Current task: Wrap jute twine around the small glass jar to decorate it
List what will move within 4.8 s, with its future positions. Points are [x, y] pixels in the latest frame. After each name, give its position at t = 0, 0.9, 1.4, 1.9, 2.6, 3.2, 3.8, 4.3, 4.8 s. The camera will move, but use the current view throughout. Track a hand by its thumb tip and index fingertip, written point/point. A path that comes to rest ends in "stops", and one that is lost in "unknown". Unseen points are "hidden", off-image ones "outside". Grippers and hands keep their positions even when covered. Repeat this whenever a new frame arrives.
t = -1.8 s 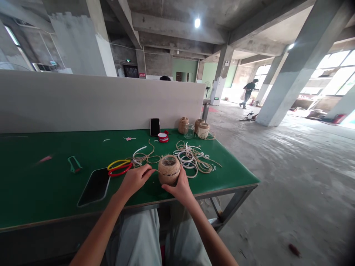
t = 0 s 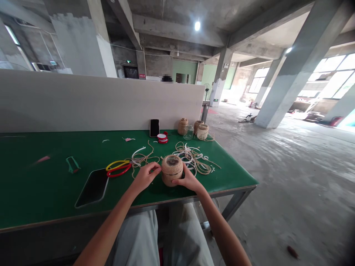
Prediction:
red and yellow scissors: [122, 167] [122, 167] [122, 167] [122, 167] [122, 167] [122, 167] [123, 166] [122, 174] [121, 187]
left hand: [161, 169]/[161, 171] [162, 168]/[163, 170] [162, 169]/[163, 172] [164, 172]/[164, 174] [164, 172]/[163, 175] [145, 174]/[146, 173] [123, 169]/[124, 168] unknown
right hand: [173, 182]/[176, 160] [170, 183]/[188, 160] [166, 182]/[186, 160] unknown

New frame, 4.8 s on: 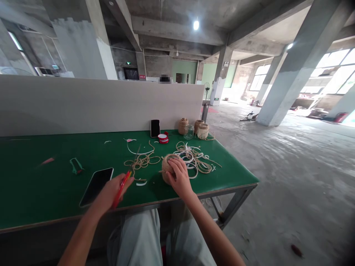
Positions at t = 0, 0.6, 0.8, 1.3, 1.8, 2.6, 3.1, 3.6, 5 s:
red and yellow scissors: [123, 186] [155, 222] [158, 220] [162, 218] [162, 219] [160, 221] [160, 223] hidden [160, 215]
left hand: [135, 179]/[129, 184] [163, 218]/[166, 220] [169, 220]/[169, 219] [170, 218]/[170, 218] [169, 211]/[167, 220] [174, 212]/[166, 227] [170, 215]/[168, 222] unknown

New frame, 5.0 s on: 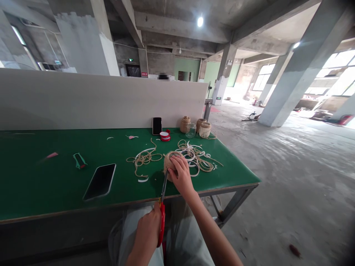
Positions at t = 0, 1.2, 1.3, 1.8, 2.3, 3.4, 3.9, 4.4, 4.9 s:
red and yellow scissors: [162, 211] [163, 214] [164, 214] [157, 212] [165, 215] [165, 213] [144, 195] [126, 172] [121, 175]
left hand: [156, 215]/[161, 211] [170, 206]/[170, 218] [169, 206]/[170, 218] [165, 208]/[167, 213] [174, 211]/[170, 216] [169, 207]/[168, 210] [150, 190]/[147, 199] [129, 171]/[123, 176] [144, 172]/[143, 168]

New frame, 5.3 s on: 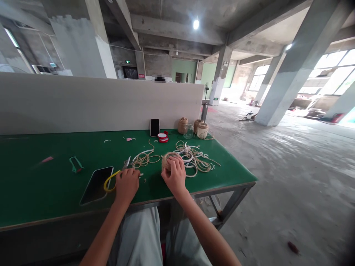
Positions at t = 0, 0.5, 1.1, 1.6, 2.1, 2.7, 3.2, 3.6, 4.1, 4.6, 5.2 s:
thin white tape roll: [191, 170] [191, 170] [191, 170] [191, 170] [197, 171] [198, 170] [181, 181] [180, 189] [177, 203] [177, 204] [200, 174]
left hand: [136, 175]/[139, 176] [140, 176]/[141, 176] [142, 177]/[144, 176] [163, 179]/[165, 180] [153, 181]/[154, 182] [155, 181]/[158, 181] [175, 191]/[178, 183] [171, 195]/[172, 193] [168, 213]/[169, 216] [170, 213]/[175, 209] [160, 200]/[163, 199]
right hand: [167, 169]/[166, 161] [170, 167]/[168, 161] [187, 169]/[186, 160] [192, 176]/[188, 176] [195, 169]/[193, 169] [198, 171]/[195, 169] [185, 191]/[183, 188] [179, 200]/[176, 198] [175, 213]/[169, 217] [179, 212]/[168, 208] [195, 181]/[189, 176]

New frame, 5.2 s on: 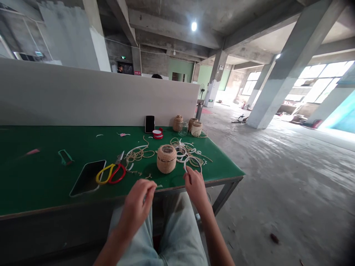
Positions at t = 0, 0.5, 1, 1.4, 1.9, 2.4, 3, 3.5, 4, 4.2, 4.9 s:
small piece of white tape: [159, 185] [160, 161] [163, 161] [163, 161] [162, 160] [161, 160] hidden hidden hidden hidden hidden
left hand: [154, 188]/[157, 187] [157, 160]/[159, 161] [159, 159]/[161, 161] [160, 159]/[161, 161] [160, 160]/[160, 161] [159, 159]/[158, 161] [158, 157]/[157, 158] [158, 156]/[158, 158] [160, 161]/[159, 163] stops
right hand: [187, 173]/[182, 168] [179, 165]/[176, 155] [171, 162]/[167, 152] [167, 162]/[167, 153] [166, 160]/[166, 153] [166, 160]/[166, 153] [166, 160]/[166, 154] [167, 160]/[165, 155] [167, 161]/[166, 154] [170, 164]/[167, 154] [169, 163]/[166, 154]

